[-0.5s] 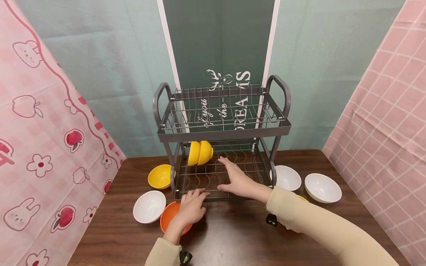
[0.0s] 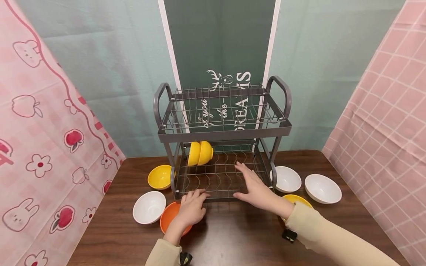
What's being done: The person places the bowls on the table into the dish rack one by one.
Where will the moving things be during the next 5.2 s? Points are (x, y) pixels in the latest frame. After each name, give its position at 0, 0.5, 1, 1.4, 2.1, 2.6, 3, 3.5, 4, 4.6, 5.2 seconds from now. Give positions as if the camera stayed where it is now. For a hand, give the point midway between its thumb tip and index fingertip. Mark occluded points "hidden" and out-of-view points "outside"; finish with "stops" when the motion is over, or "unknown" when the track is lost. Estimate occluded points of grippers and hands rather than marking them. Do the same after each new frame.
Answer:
yellow bowl: (298, 204) (298, 204) (298, 204) (298, 204) (294, 210) (296, 210) (299, 211) (305, 201) (268, 190) (239, 203) (237, 208)
left hand: (211, 204) (210, 204) (209, 205) (210, 205) (210, 205) (210, 205) (210, 205) (210, 204) (214, 195) (227, 203) (226, 208)

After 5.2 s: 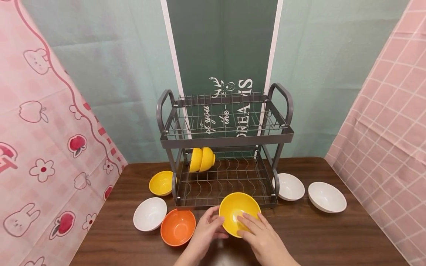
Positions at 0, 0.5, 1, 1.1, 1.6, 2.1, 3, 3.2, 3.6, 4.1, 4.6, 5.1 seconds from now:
yellow bowl: (240, 214) (240, 215) (237, 210) (234, 209) (226, 197) (212, 188) (200, 183) (198, 183) (195, 184) (193, 184) stops
left hand: (228, 214) (228, 215) (227, 213) (225, 211) (208, 205) (202, 212) stops
right hand: (246, 238) (253, 223) (248, 215) (245, 214) (234, 202) (219, 191) (203, 183) (199, 182) (195, 183) unknown

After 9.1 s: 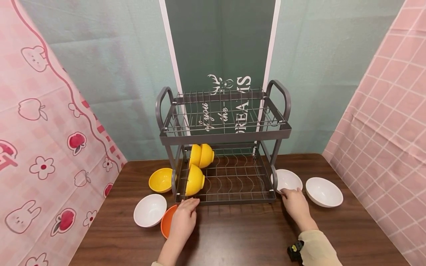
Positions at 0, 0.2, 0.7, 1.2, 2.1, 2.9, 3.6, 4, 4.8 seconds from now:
white bowl: (288, 181) (287, 181) (289, 180) (291, 178) (294, 169) (269, 171) (243, 183) (232, 188) (229, 189)
left hand: (201, 207) (201, 206) (200, 206) (201, 207) (201, 206) (205, 205) (217, 198) (221, 197) (218, 196)
right hand: (288, 196) (289, 196) (290, 195) (292, 191) (293, 186) (270, 190) (247, 205) (237, 211) (233, 211)

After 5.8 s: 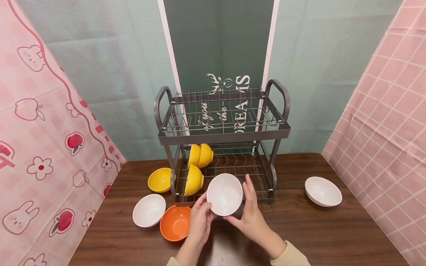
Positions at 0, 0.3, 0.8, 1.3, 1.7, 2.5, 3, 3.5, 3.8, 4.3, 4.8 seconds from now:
white bowl: (224, 194) (226, 198) (224, 198) (223, 196) (221, 192) (221, 183) (216, 183) (212, 181) (209, 179) (206, 179) (204, 180)
left hand: (215, 199) (216, 200) (216, 201) (213, 199) (206, 193) (200, 202) stops
right hand: (238, 203) (237, 205) (233, 204) (231, 202) (229, 199) (227, 186) (222, 186) (216, 183) (213, 181) (208, 179) (204, 180)

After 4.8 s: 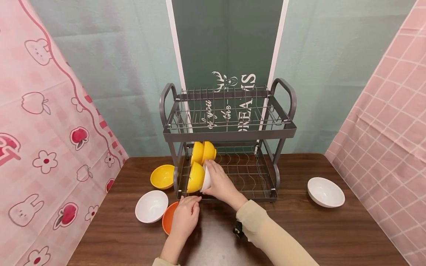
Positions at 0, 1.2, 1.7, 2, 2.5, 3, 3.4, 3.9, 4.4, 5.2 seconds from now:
right hand: (207, 178) (207, 179) (207, 180) (210, 180) (222, 181) (241, 181) (267, 181) (305, 185) (318, 193) (323, 205)

